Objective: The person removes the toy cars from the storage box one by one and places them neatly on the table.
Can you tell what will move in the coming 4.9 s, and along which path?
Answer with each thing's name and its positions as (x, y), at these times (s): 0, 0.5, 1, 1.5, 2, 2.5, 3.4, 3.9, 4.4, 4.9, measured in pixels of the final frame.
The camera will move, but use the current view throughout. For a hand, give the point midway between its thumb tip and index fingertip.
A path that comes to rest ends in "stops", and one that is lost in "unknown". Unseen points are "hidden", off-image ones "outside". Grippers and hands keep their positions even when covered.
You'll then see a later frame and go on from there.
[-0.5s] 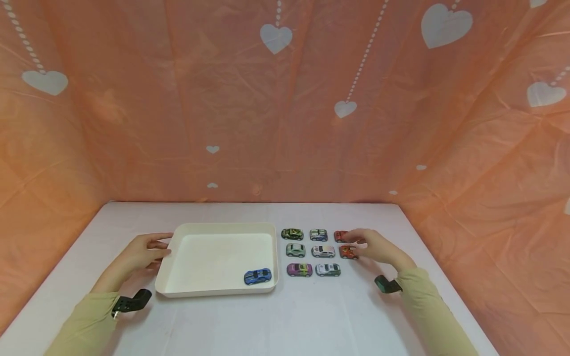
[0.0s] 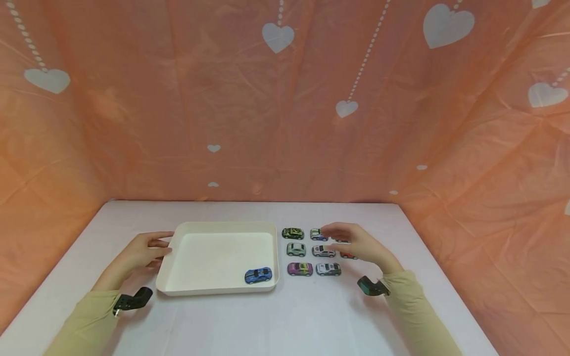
blue toy car: (258, 275) (258, 275) (258, 275) (258, 275) (258, 275) (258, 275) (256, 275) (257, 275) (258, 266) (283, 254)
right hand: (321, 240) (289, 247) (260, 257) (249, 265) (248, 271) (250, 273) (255, 276) (254, 275) (254, 268) (276, 257)

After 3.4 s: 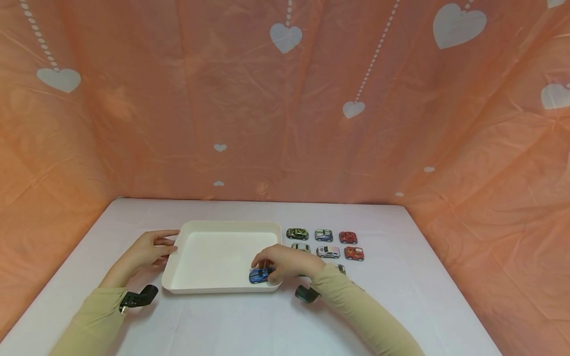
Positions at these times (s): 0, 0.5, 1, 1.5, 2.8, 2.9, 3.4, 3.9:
blue toy car: (261, 275) (261, 274) (263, 265) (288, 254) (359, 268) stops
right hand: (259, 276) (259, 275) (259, 267) (281, 257) (354, 270) stops

